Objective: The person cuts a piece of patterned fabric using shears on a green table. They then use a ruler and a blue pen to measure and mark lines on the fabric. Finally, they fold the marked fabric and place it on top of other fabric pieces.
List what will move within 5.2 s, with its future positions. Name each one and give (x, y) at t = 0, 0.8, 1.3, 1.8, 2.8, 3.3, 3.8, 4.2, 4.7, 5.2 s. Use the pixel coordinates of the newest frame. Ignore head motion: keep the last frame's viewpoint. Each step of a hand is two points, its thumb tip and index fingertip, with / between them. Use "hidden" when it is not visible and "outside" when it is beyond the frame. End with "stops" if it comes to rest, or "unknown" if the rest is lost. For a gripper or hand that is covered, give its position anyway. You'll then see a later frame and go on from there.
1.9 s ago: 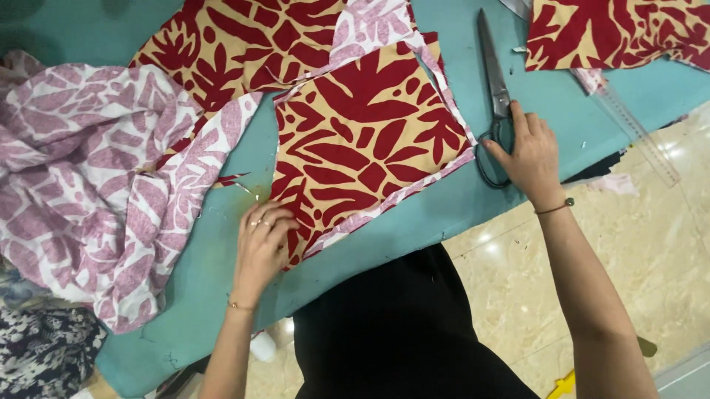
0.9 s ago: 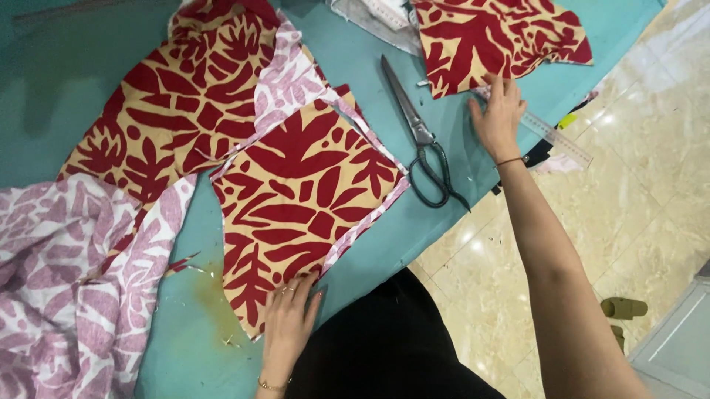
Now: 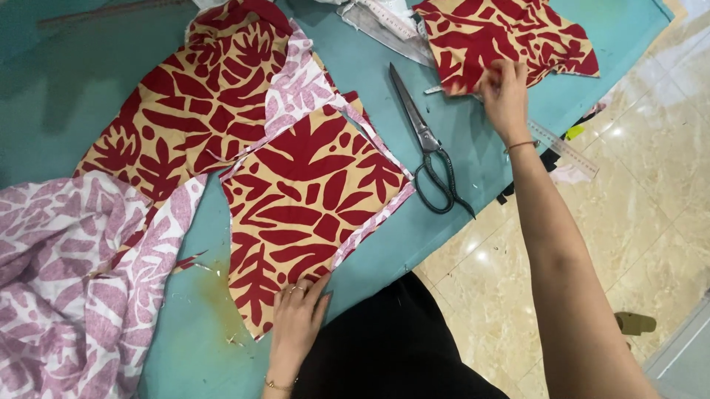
long clear ruler: (488, 98) (506, 159) (469, 179) (480, 123) stops
leaf-print bodice piece with pink reverse: (501, 42) (506, 77) (506, 77) (504, 58) (488, 35) (332, 217) (331, 217) (349, 207) (390, 163) (394, 148)
left hand: (327, 297)/(324, 274) (330, 281)/(323, 273) (340, 295)/(333, 279) (364, 279)/(352, 264) (359, 262)/(351, 259) (291, 277)/(261, 269) (295, 282)/(275, 266) (314, 258)/(304, 239) (398, 189)/(400, 170) (356, 233)/(344, 220)
right hand: (487, 82)/(496, 64) (517, 159)/(518, 153) (489, 194)/(496, 181) (558, 85)/(549, 97) (487, 3)/outside (365, 256)/(354, 247) (373, 227)/(358, 202) (360, 224)/(355, 215) (408, 140)/(400, 136) (517, 69)/(510, 60)

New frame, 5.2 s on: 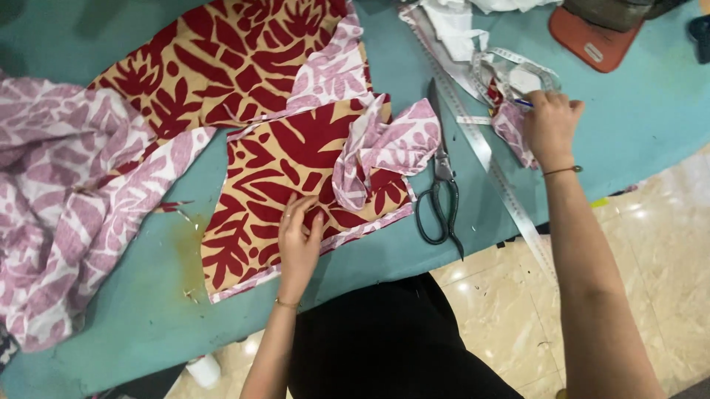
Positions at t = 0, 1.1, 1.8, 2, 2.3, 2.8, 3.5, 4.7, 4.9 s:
blue pen: (526, 104) hidden (426, 109) (400, 165) (408, 181) (407, 201) (339, 245) (301, 248) (300, 247)
leaf-print bodice piece with pink reverse: (385, 146) (383, 134) (295, 130) (298, 158) (309, 173) (308, 183) (307, 174) stops
left hand: (322, 214)/(315, 199) (359, 178)/(358, 175) (145, 227)/(147, 222) (218, 268)/(218, 263) (237, 281)/(234, 277) (234, 286)/(227, 282) (264, 257)/(258, 251) (264, 267)/(262, 259) (256, 273)/(253, 265)
right hand: (532, 113)/(528, 102) (431, 130)/(431, 127) (412, 102)/(399, 99) (401, 158)/(388, 150) (401, 181)/(388, 170) (395, 195)/(392, 185) (318, 256)/(316, 242) (289, 263)/(283, 252) (287, 260)/(282, 252)

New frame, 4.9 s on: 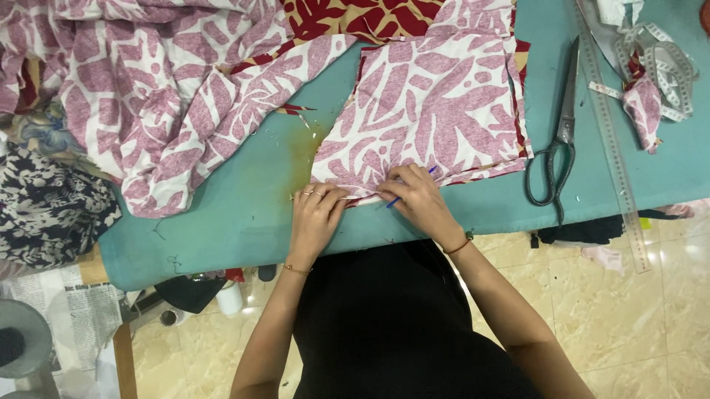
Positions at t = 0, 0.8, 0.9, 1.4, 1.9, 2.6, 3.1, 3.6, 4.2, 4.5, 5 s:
blue pen: (412, 187) (515, 177) (465, 180) (359, 132) (375, 137) (392, 142) (380, 137) (391, 141) (380, 134) (383, 141) (394, 120)
leaf-print bodice piece with pink reverse: (424, 116) (409, 126) (408, 125) (404, 116) (399, 112) (413, 112) (413, 110) stops
left hand: (345, 201)/(345, 193) (339, 165)/(318, 147) (336, 157)/(320, 135) (330, 153)/(330, 134) (327, 155)/(319, 135) (372, 191)/(372, 166) (371, 190)/(370, 168) (373, 188)/(369, 153) stops
right hand: (382, 198)/(380, 189) (525, 164)/(514, 154) (472, 164)/(446, 160) (350, 130)/(355, 132) (362, 135)/(369, 141) (382, 137)/(385, 140) (369, 134)/(377, 138) (379, 137)/(384, 140) (369, 133)/(373, 134) (373, 140)/(380, 143) (380, 118)/(383, 123)

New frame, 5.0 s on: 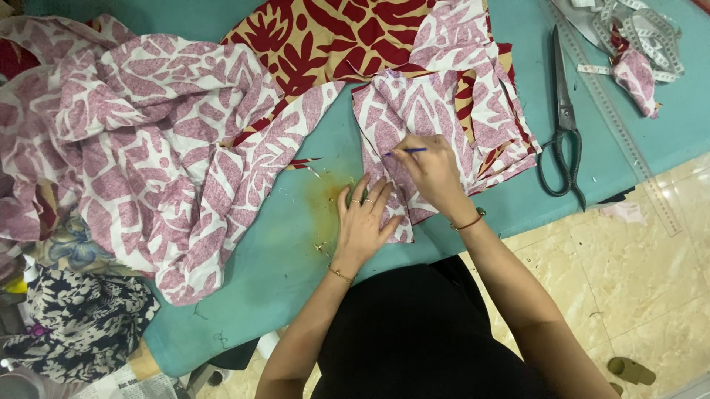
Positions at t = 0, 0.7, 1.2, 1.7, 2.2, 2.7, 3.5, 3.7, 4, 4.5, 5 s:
blue pen: (406, 152) (418, 156) (424, 173) (447, 160) (418, 156) (411, 148) (425, 147) (405, 145) (423, 151) (417, 156) (467, 151)
left hand: (400, 216)/(388, 183) (394, 186)/(373, 134) (378, 166)/(380, 152) (398, 181)/(396, 138) (397, 188)/(387, 126) (389, 159)/(389, 125) (392, 165)/(388, 125) (391, 165)/(387, 124) (391, 166)/(387, 125) (392, 169)/(388, 126) (390, 162)/(384, 124)
right hand: (392, 154)/(396, 157) (403, 153)/(404, 154) (410, 172)/(406, 176) (436, 156)/(433, 156) (404, 153)/(409, 153) (400, 148)/(405, 148) (408, 147)/(415, 149) (393, 148)/(401, 146) (407, 152)/(413, 151) (399, 161)/(405, 157) (447, 157)/(441, 165)

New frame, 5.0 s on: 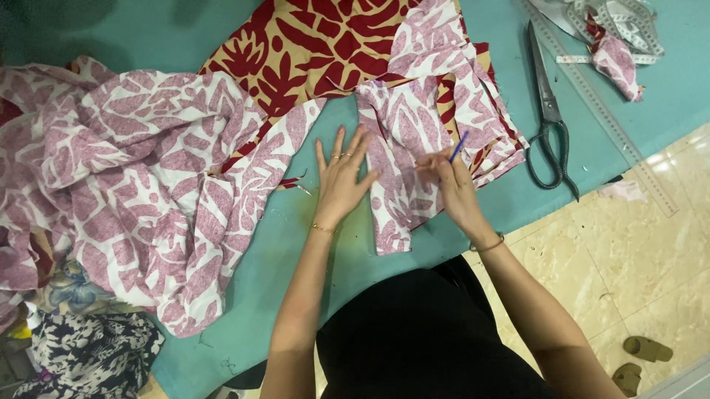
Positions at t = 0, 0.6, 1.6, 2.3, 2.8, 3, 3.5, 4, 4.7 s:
long clear ruler: (595, 103) (595, 103) (595, 103) (595, 103) (595, 103) (597, 103) (630, 132) (369, 140) (351, 255)
blue pen: (455, 152) (377, 215) (525, 146) (586, 140) (634, 116) (634, 109) (638, 184) (503, 230) (493, 223)
leaf-print bodice piece with pink reverse: (410, 131) (423, 149) (424, 158) (433, 158) stops
left hand: (380, 170)/(370, 133) (344, 176)/(343, 160) (400, 241)/(389, 228) (453, 118)/(449, 113) (502, 211)/(492, 173) (502, 214)/(494, 177) (499, 212)/(492, 182) (392, 176)/(388, 194) (388, 241)/(361, 249)
right hand: (435, 160)/(431, 168) (377, 224)/(366, 232) (523, 162)/(525, 152) (575, 159)/(602, 133) (609, 134)/(636, 117) (612, 119)/(638, 107) (611, 189)/(608, 193) (494, 238)/(489, 226) (490, 229)/(485, 220)

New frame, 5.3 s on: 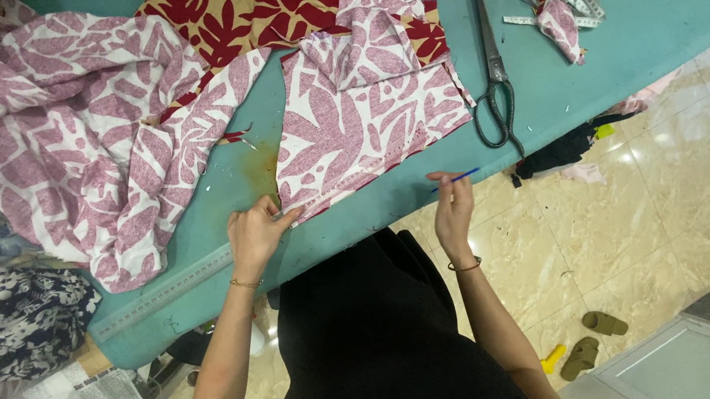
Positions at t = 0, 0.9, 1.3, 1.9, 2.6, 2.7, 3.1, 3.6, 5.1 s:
blue pen: (456, 180) (389, 190) (381, 190) stops
right hand: (441, 178)/(429, 179) (377, 187)/(376, 188) (367, 188)/(368, 188) stops

